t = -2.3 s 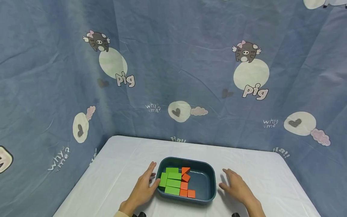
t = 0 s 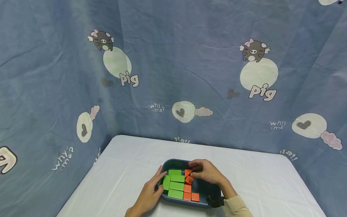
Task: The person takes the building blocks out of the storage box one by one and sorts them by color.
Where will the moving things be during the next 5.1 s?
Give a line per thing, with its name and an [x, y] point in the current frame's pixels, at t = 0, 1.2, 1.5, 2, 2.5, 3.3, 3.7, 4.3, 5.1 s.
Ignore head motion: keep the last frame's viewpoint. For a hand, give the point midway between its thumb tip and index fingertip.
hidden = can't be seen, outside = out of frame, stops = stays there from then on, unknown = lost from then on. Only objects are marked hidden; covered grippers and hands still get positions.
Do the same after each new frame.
orange triangular block: [188, 172] [189, 179] [191, 179] [193, 179] [194, 176] [202, 166] [215, 163] [227, 170] [224, 178]
orange cube block: [189, 180] [194, 184] stops
right hand: [184, 169] [188, 178] [188, 179] [189, 179] [188, 175] [195, 166] [207, 163] [219, 169] [216, 177]

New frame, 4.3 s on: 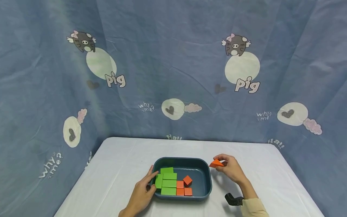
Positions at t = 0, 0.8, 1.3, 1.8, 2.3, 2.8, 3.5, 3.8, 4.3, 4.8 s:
orange triangular block: [216, 163] [214, 171] stops
right hand: [209, 163] [207, 171] [207, 172] [206, 169] [207, 158] [201, 151] [187, 147] [182, 148] [176, 154] [174, 162]

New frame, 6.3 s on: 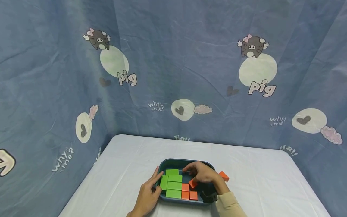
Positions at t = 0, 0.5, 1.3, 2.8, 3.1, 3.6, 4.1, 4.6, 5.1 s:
orange cube block: [193, 183] [193, 183] [191, 180] [192, 165] [198, 164] [209, 164] [220, 165] [230, 168] [238, 177]
right hand: [183, 176] [185, 181] [187, 183] [185, 167] [191, 165] [201, 165] [211, 165] [221, 169] [230, 176]

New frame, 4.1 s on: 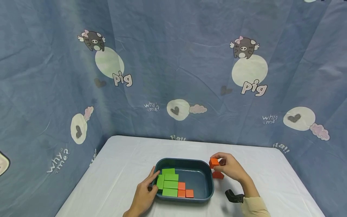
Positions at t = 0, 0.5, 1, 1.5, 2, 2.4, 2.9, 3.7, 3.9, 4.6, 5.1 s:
orange cube block: [214, 163] [225, 166] [232, 174] [234, 177] stops
right hand: [206, 164] [216, 167] [224, 174] [227, 176] [226, 177] [226, 177] [225, 167] [210, 156] [205, 153] [191, 153] [181, 159]

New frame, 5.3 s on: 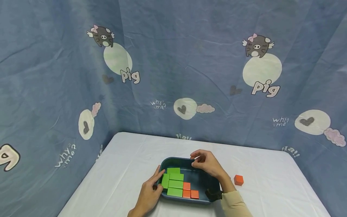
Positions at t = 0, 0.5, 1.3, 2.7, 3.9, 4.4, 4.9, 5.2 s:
right hand: [186, 160] [183, 161] [181, 172] [181, 177] [184, 184] [186, 185] [187, 187] [186, 183]

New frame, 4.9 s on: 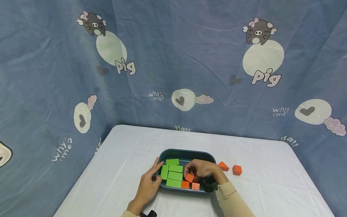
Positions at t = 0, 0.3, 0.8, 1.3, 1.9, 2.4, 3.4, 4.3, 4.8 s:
orange cube block: [189, 178] [188, 174] [190, 166] [200, 157] [222, 154] [236, 156] [254, 169] [253, 171] [253, 171]
right hand: [186, 179] [185, 175] [185, 167] [194, 157] [215, 154] [229, 157] [247, 168] [246, 171] [245, 166]

